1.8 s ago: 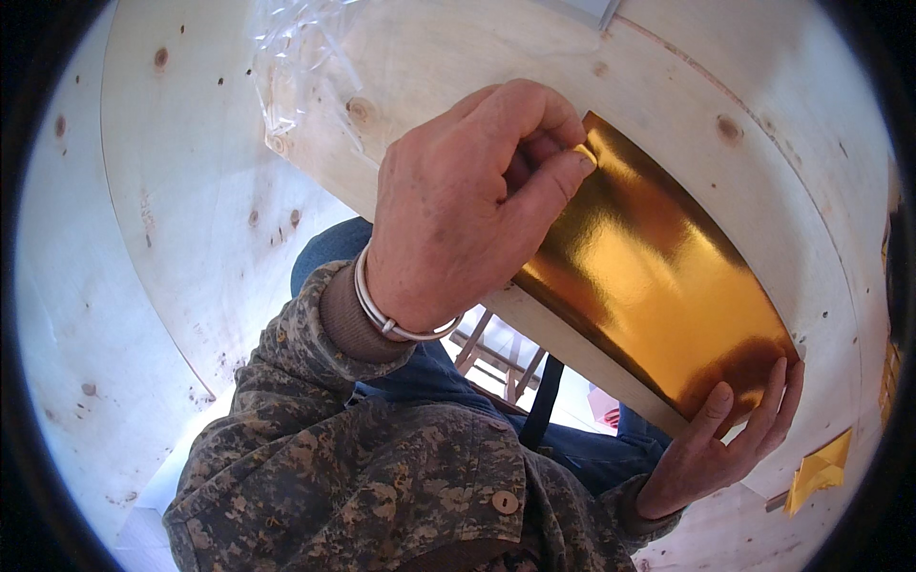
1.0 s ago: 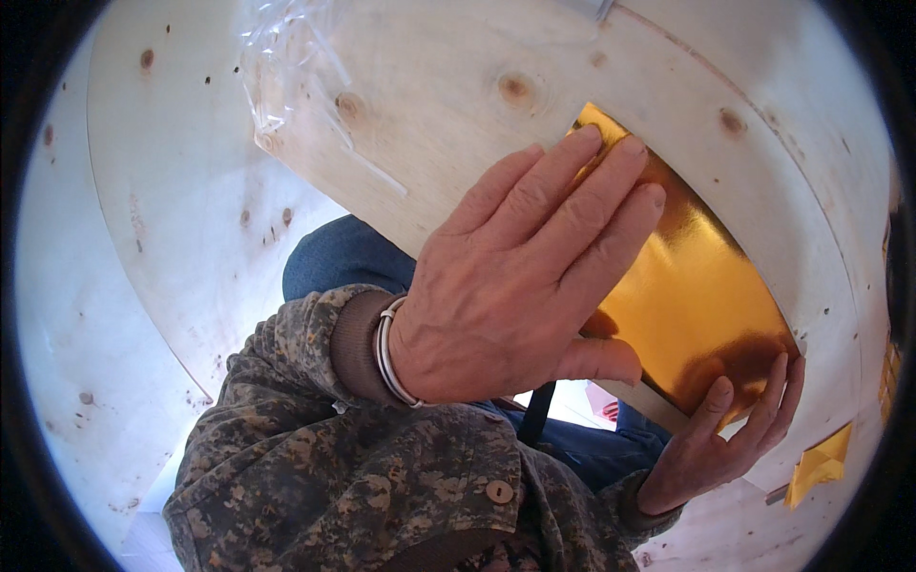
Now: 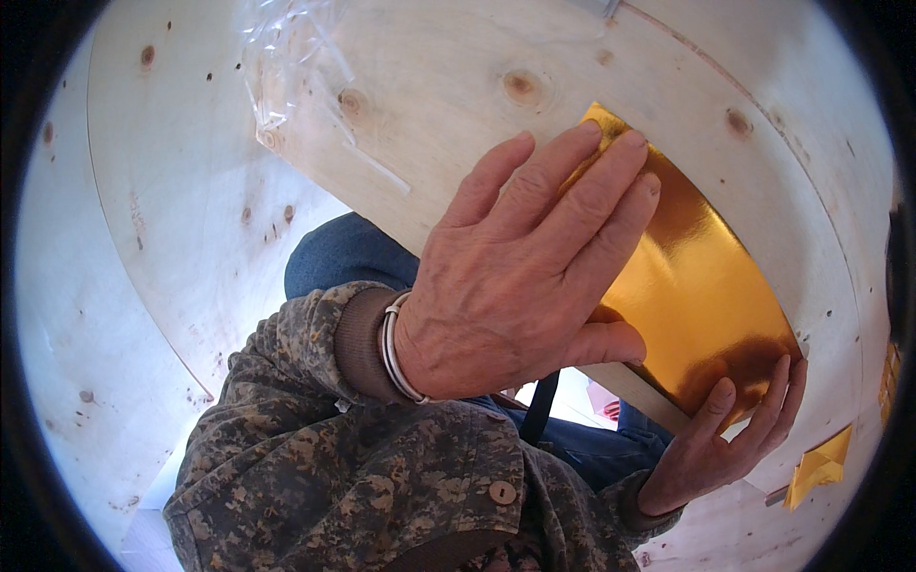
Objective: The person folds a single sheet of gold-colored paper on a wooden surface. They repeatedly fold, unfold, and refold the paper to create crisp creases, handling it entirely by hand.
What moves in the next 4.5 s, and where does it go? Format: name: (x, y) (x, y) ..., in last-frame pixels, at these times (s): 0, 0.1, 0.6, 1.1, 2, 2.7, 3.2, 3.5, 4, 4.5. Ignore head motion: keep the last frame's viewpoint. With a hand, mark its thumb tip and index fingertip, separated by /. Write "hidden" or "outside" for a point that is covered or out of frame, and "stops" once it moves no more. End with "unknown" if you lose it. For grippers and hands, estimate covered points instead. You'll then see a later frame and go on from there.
gold foil paper sheet: (663, 276) (663, 277) (662, 276) (679, 310) (694, 327) (696, 325) (676, 306) (675, 300) (681, 308) (694, 284)
left hand: (644, 349)/(634, 182) (645, 355)/(636, 182) (627, 370)/(632, 193) (612, 376)/(634, 186) (595, 381)/(614, 176) (597, 380)/(612, 174) (610, 383)/(622, 184) (624, 377)/(624, 190) (620, 363)/(627, 181) (685, 293)/(642, 185)

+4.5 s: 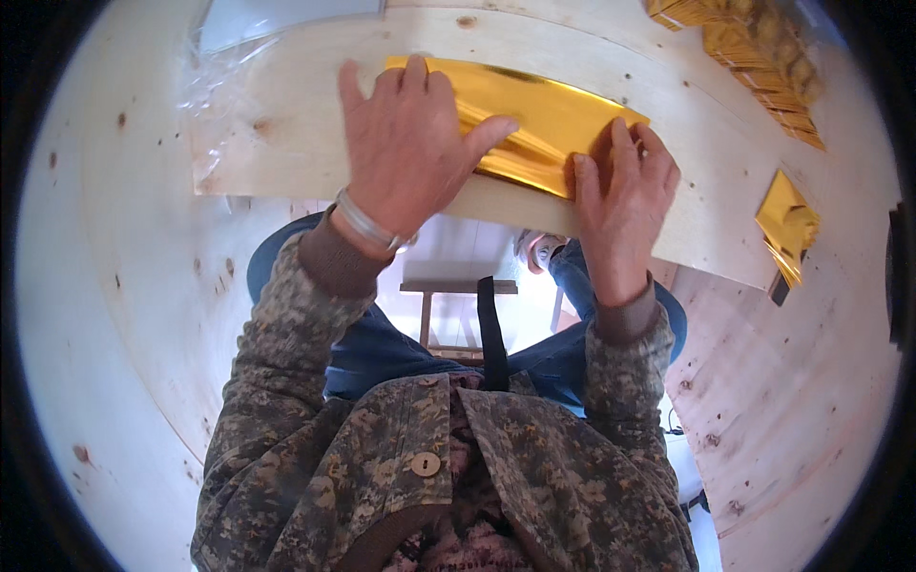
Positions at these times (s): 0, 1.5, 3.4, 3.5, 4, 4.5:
gold foil paper sheet: (512, 126) (526, 106) (516, 91) (514, 91) (509, 91) (495, 102)
left hand: (505, 130)/(438, 92) (550, 110)/(494, 30) (550, 105)/(488, 30) (552, 106)/(489, 30) (566, 228)/(536, 141) (445, 199)/(376, 133)
right hand: (586, 160)/(621, 121) (505, 217)/(533, 175) (555, 120)/(590, 69) (555, 120)/(590, 69) (561, 118)/(589, 66) (562, 117)/(592, 67)

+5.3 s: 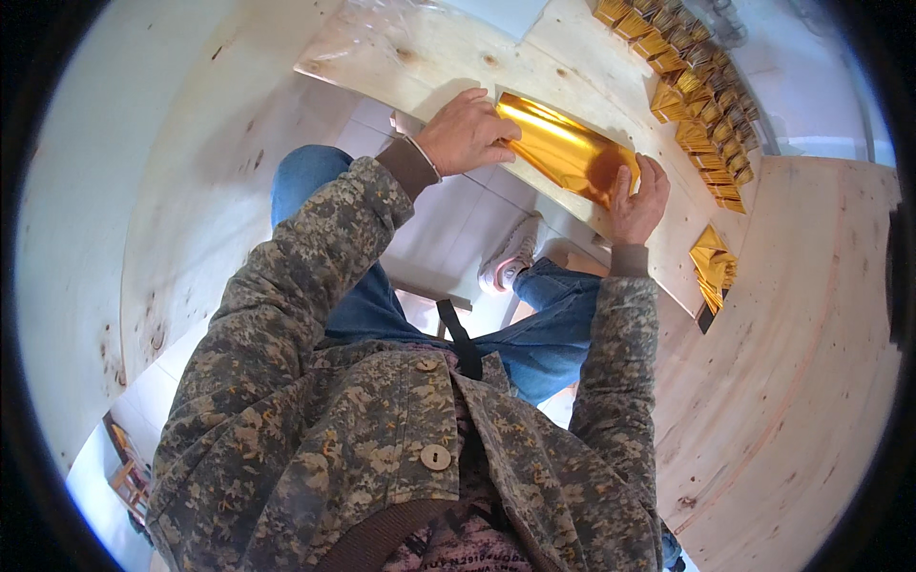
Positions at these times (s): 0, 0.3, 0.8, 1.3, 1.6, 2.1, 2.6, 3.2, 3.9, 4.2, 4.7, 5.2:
left hand: (503, 159)/(512, 135) (523, 145)/(523, 117) (517, 181)/(533, 139) (535, 207)/(534, 144) (536, 207)/(535, 145) (535, 200)/(531, 138) stops
right hand: (617, 166)/(632, 150) (539, 161)/(544, 155) (550, 156)/(549, 158) (560, 162)/(567, 147) (564, 164)/(566, 144) stops

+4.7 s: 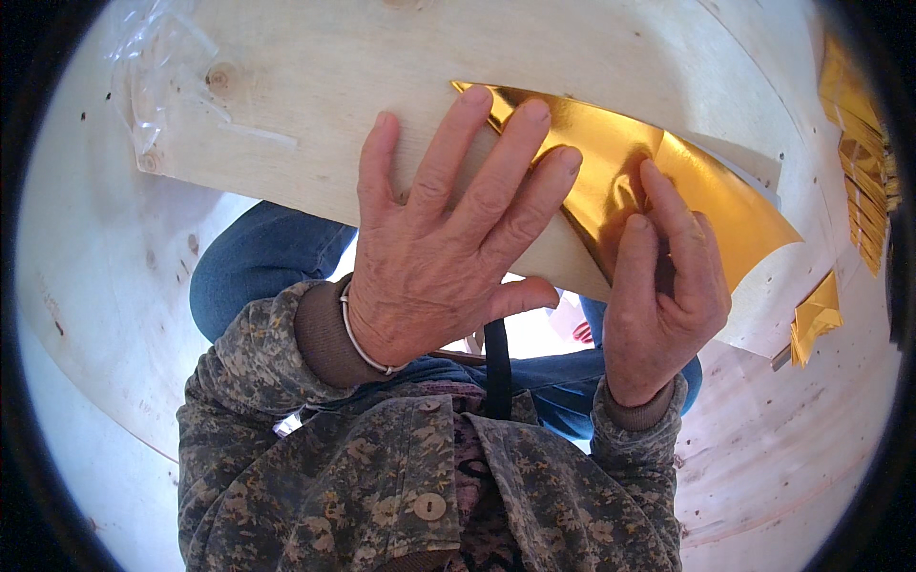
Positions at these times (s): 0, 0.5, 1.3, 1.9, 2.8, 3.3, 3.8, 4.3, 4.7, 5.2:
gold foil paper sheet: (647, 190) (649, 191) (649, 191) (651, 191) (673, 187) (671, 150) (670, 152) (670, 157) (676, 149) (676, 145)
left hand: (563, 300)/(556, 155) (564, 297)/(554, 157) (565, 297)/(558, 152) (568, 294)/(554, 148) (525, 225)/(611, 168) (517, 181)/(617, 147) (521, 177)/(618, 139) (518, 172)/(614, 132) (525, 155)/(586, 80) (535, 178)/(619, 121)
right hand: (640, 215)/(650, 165) (644, 210)/(652, 160) (644, 212)/(652, 161) (645, 208)/(649, 158) (629, 170)/(642, 135) (647, 153)/(643, 102) (641, 172)/(640, 107) (609, 141)/(642, 118) (651, 142)/(645, 110) (662, 134)/(635, 98)

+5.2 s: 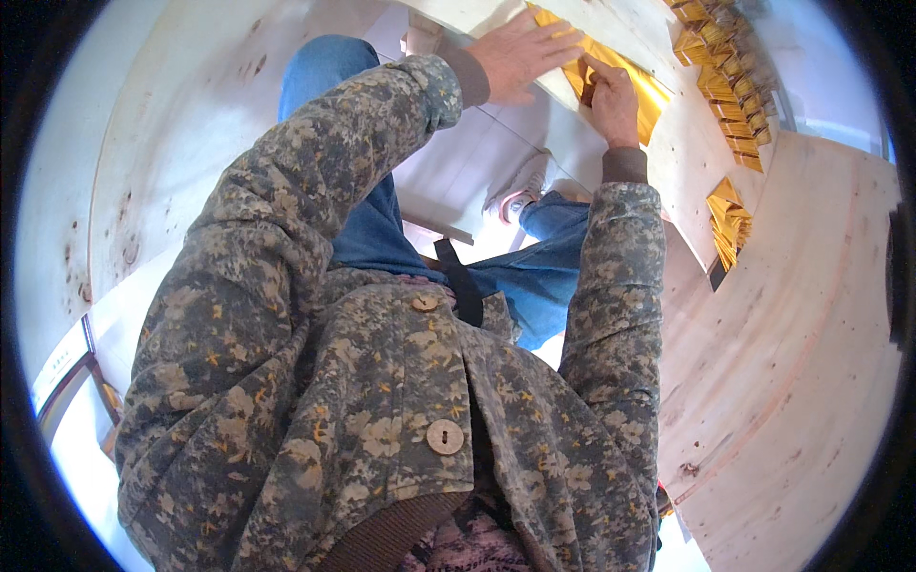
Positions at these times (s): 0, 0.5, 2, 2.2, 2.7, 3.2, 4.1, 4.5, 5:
gold foil paper sheet: (601, 74) (602, 73) (600, 73) (600, 74) (600, 75) (591, 89) (542, 76) (568, 70) (577, 56)
left hand: (527, 90)/(576, 50) (527, 112)/(578, 81) (528, 113)/(573, 76) (535, 109)/(569, 63) (548, 78)/(552, 25) (567, 99)/(559, 122) (571, 33)/(565, 34) (605, 52)/(601, 49) (532, 60)/(563, 31)
right hand: (593, 80)/(580, 62) (591, 79)/(582, 59) (574, 88)/(584, 61) (571, 91)/(582, 61) (572, 90)/(582, 62) (575, 92)/(567, 89) (617, 86)/(639, 90) (621, 77)/(621, 71) (588, 76)/(596, 68)

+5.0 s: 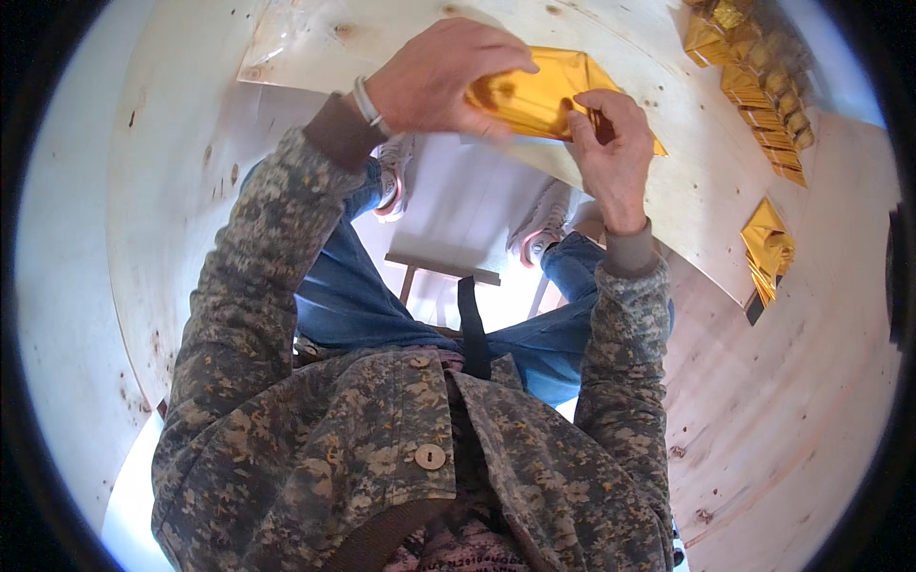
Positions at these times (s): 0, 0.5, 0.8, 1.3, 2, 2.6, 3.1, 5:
gold foil paper sheet: (555, 94) (538, 93) (536, 91) (544, 88) (547, 83) (552, 79) (548, 76) (505, 77)
left hand: (499, 116)/(529, 68) (456, 136)/(462, 119) (478, 126)/(474, 102) (492, 109)/(481, 87) (504, 82)/(488, 81) (502, 104)/(496, 74) (499, 81)/(492, 51) (413, 92)/(424, 85)
right hand: (576, 116)/(584, 102) (562, 126)/(575, 107) (531, 141)/(539, 109) (520, 123)/(523, 115) (532, 93)/(535, 91) (546, 80)/(546, 87) (556, 81)/(554, 88) (616, 97)/(605, 80)

